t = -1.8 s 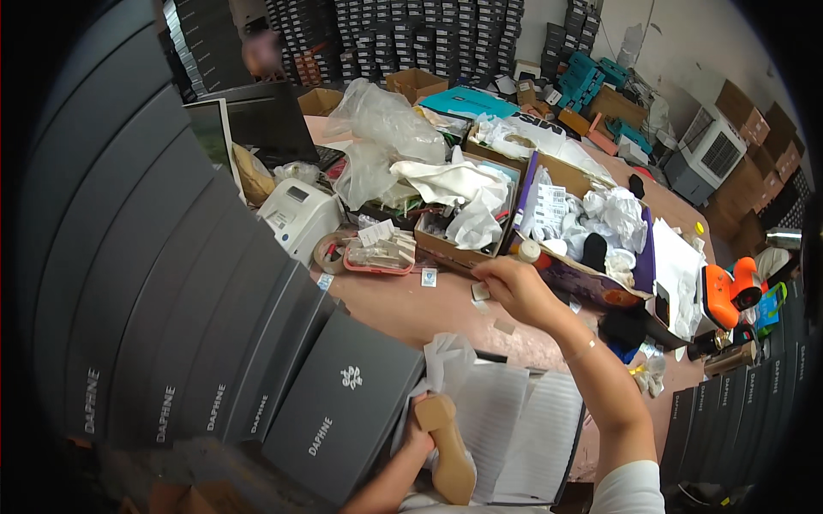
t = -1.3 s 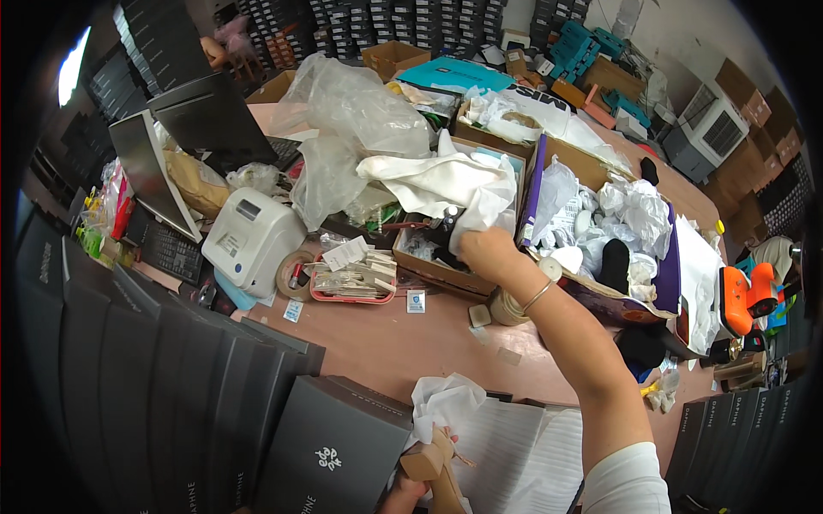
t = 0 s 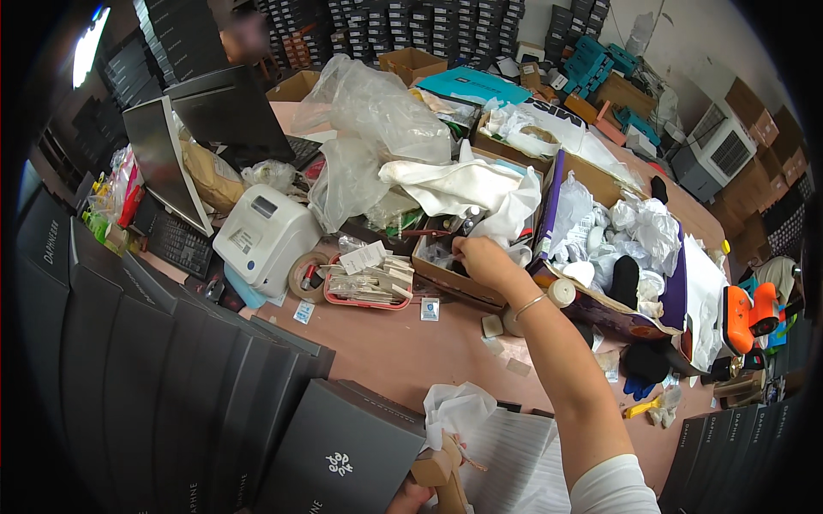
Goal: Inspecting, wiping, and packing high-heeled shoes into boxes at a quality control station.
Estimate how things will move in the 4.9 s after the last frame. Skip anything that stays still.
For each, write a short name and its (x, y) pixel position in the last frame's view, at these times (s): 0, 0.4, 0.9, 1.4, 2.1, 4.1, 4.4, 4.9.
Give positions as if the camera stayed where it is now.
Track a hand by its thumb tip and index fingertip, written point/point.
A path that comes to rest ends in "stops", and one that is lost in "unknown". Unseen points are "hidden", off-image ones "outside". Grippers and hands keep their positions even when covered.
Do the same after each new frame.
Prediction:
beige high-heeled shoe: (442, 470) (442, 469) (445, 475) (445, 479) (436, 471) outside outside outside
thin white wiping cloth: hidden (472, 248) (469, 316) (464, 354) (455, 311) outside (559, 461) (529, 331)
left hand: (429, 447)/(444, 431) (428, 445)/(443, 431) (431, 442)/(446, 429) (429, 443)/(444, 429) (424, 442)/(441, 430) outside outside/(513, 499) (448, 498)/(488, 472)
right hand: (460, 258)/(460, 256) (499, 218)/(500, 219) (525, 371)/(526, 368) (458, 329)/(462, 314) (478, 274)/(483, 268) outside (587, 418)/(588, 401) (557, 284)/(560, 278)

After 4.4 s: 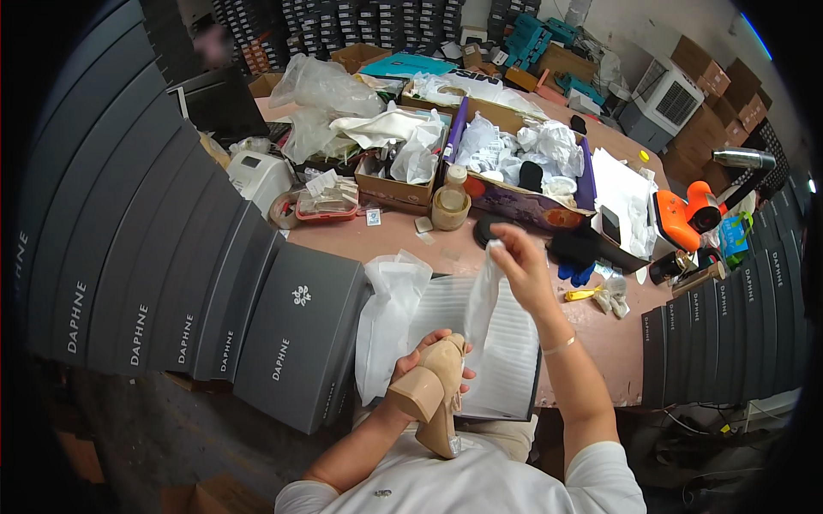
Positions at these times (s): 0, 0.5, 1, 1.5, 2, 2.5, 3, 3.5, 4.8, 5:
beige high-heeled shoe: (435, 388) (414, 365) (405, 364) (401, 371) (390, 381) (442, 463) (444, 475) (443, 457) (452, 420) (453, 443)
thin white wiping cloth: (482, 298) (446, 215) (470, 205) (459, 216) (468, 255) (470, 460) (473, 451) (476, 442) (486, 418) (490, 454)
left hand: (410, 350)/(447, 332) (390, 332)/(425, 318) (384, 331)/(417, 318) (383, 333)/(410, 322) (367, 351)/(388, 325) (437, 437)/(450, 414) (444, 437)/(456, 421) (438, 432)/(450, 418) (455, 438)/(440, 385) (458, 451)/(451, 418)
right hand: (491, 251)/(488, 238) (459, 176)/(461, 172) (500, 184)/(514, 179) (459, 189)/(469, 174) (494, 268)/(489, 268) (472, 466)/(474, 456) (453, 474)/(443, 465) (473, 470)/(466, 463) (484, 424)/(489, 420) (501, 443)/(502, 438)

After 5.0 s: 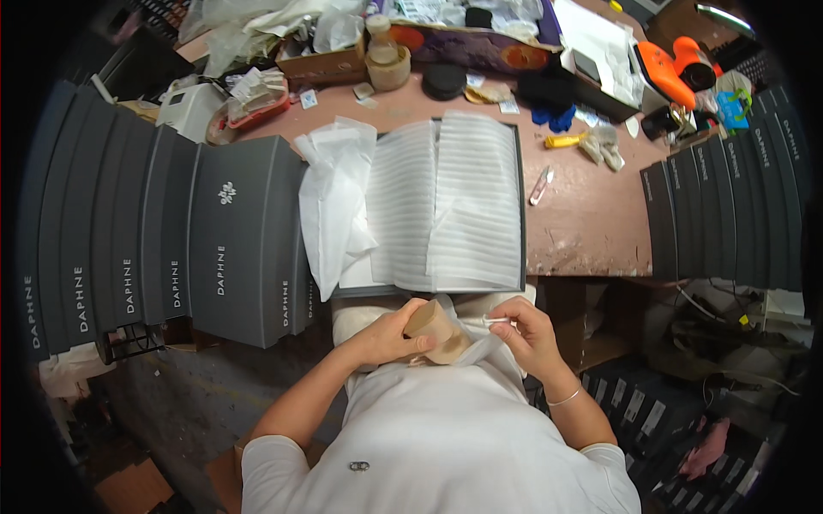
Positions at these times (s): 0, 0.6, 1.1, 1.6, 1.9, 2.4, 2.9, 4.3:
beige high-heeled shoe: (435, 332) (440, 338) (443, 341) stops
thin white wiping cloth: (478, 342) (466, 358) (475, 352) (471, 349) (468, 348) (482, 355) (469, 349) (481, 351)
left hand: (439, 341)/(430, 302) (450, 343)/(436, 328) (453, 341)/(438, 327) (453, 346)/(439, 329) (455, 350)/(440, 332) (454, 353)/(438, 333) (454, 352)/(439, 334) (455, 343)/(438, 328)
right hand: (490, 326)/(491, 319) (468, 372)/(466, 360) (470, 369)/(467, 360) (472, 365)/(469, 357) (475, 362)/(471, 354) (487, 361)/(481, 354) (477, 360)/(471, 355) (488, 364)/(478, 357)

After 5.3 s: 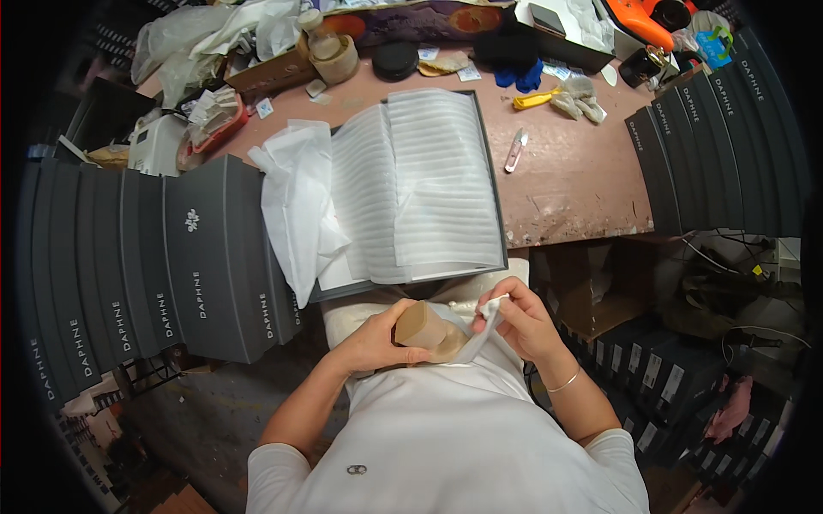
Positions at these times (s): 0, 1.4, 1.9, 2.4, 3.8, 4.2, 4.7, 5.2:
beige high-heeled shoe: (428, 333) (347, 291) (352, 292) (334, 320) (344, 316) (344, 315) (344, 318) (334, 303)
thin white wiping cloth: (478, 329) (339, 272) (365, 263) (330, 277) (350, 295) (353, 302) (349, 301) (371, 328)
left hand: (432, 354)/(422, 305) (386, 307)/(335, 272) (387, 311)/(334, 270) (310, 314)/(344, 245) (339, 332)/(347, 256) (339, 333)/(347, 257) (341, 338)/(348, 262) (335, 337)/(341, 260)
right hand: (497, 302)/(492, 299) (365, 286)/(348, 277) (378, 275)/(367, 264) (345, 288)/(328, 275) (370, 309)/(357, 298) (376, 307)/(359, 300) (373, 317)/(354, 306) (382, 323)/(368, 314)

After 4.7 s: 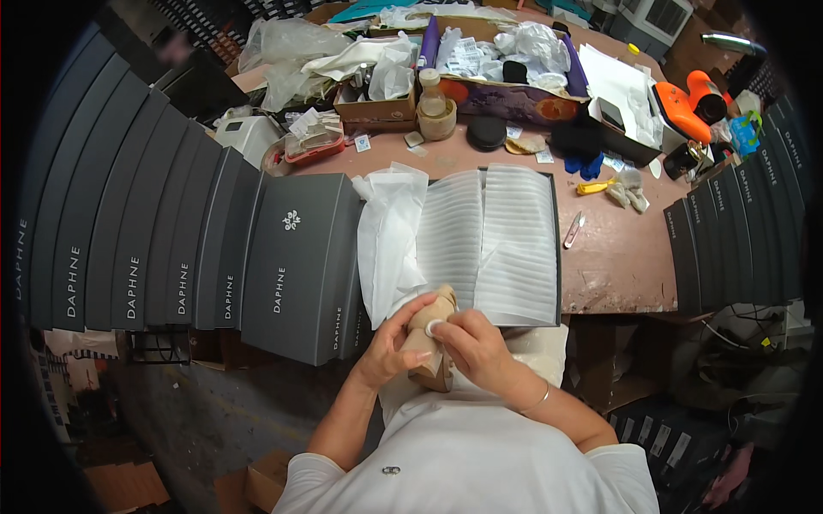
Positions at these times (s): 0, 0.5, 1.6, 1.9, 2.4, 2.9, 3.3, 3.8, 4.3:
beige high-heeled shoe: (426, 341) (420, 326) (430, 337) (429, 334) (427, 341) (426, 339) (424, 340) (420, 329) (410, 323)
thin white wiping cloth: (433, 328) (445, 355) (441, 324) (461, 319) (431, 319) stops
left hand: (424, 356)/(436, 296) (419, 354)/(430, 292) (428, 354)/(440, 293) (423, 356)/(437, 294) (431, 359)/(445, 300) (428, 356)/(442, 296) (423, 349)/(436, 291) (410, 341)/(426, 285) (402, 332)/(410, 279)
right hand: (449, 345)/(440, 332) (453, 353)/(448, 341) (464, 334)/(448, 327) (473, 329)/(457, 322) (450, 334)/(438, 323) (445, 332)/(436, 322) (448, 327)/(437, 315) (442, 322)/(432, 308) (435, 325)/(429, 312)

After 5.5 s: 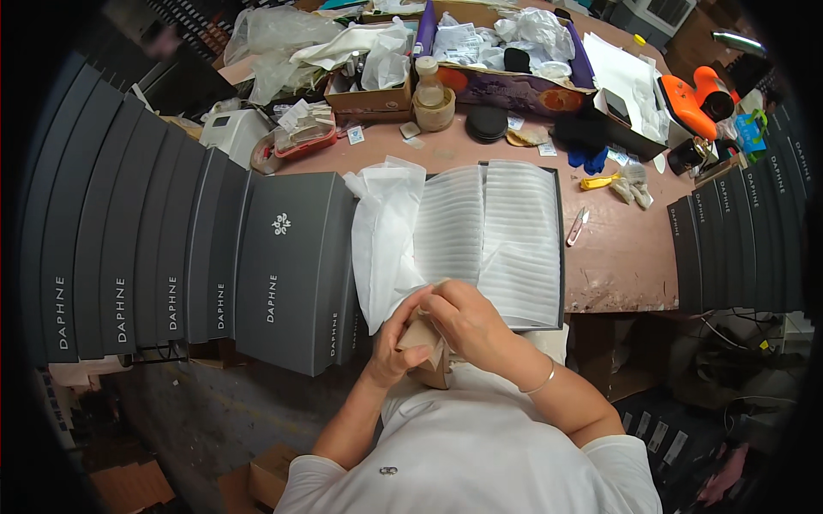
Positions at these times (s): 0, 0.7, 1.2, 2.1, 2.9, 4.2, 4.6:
beige high-heeled shoe: (422, 338) (442, 343) (427, 344) (417, 338) (417, 331) (419, 301) (416, 295)
thin white wiping cloth: (422, 310) (452, 321) (434, 315) (423, 325) (469, 328) (335, 118) (345, 97)
left hand: (425, 350)/(429, 290) (453, 363)/(457, 298) (429, 359)/(432, 294) (414, 353)/(424, 292) (390, 347)/(415, 281) (416, 267)/(419, 253) (413, 264)/(420, 252)
right hand: (436, 321)/(425, 309) (464, 336)/(457, 324) (457, 320)/(447, 309) (442, 340)/(431, 330) (481, 332)/(478, 326) (362, 117)/(357, 95) (362, 84)/(371, 88)

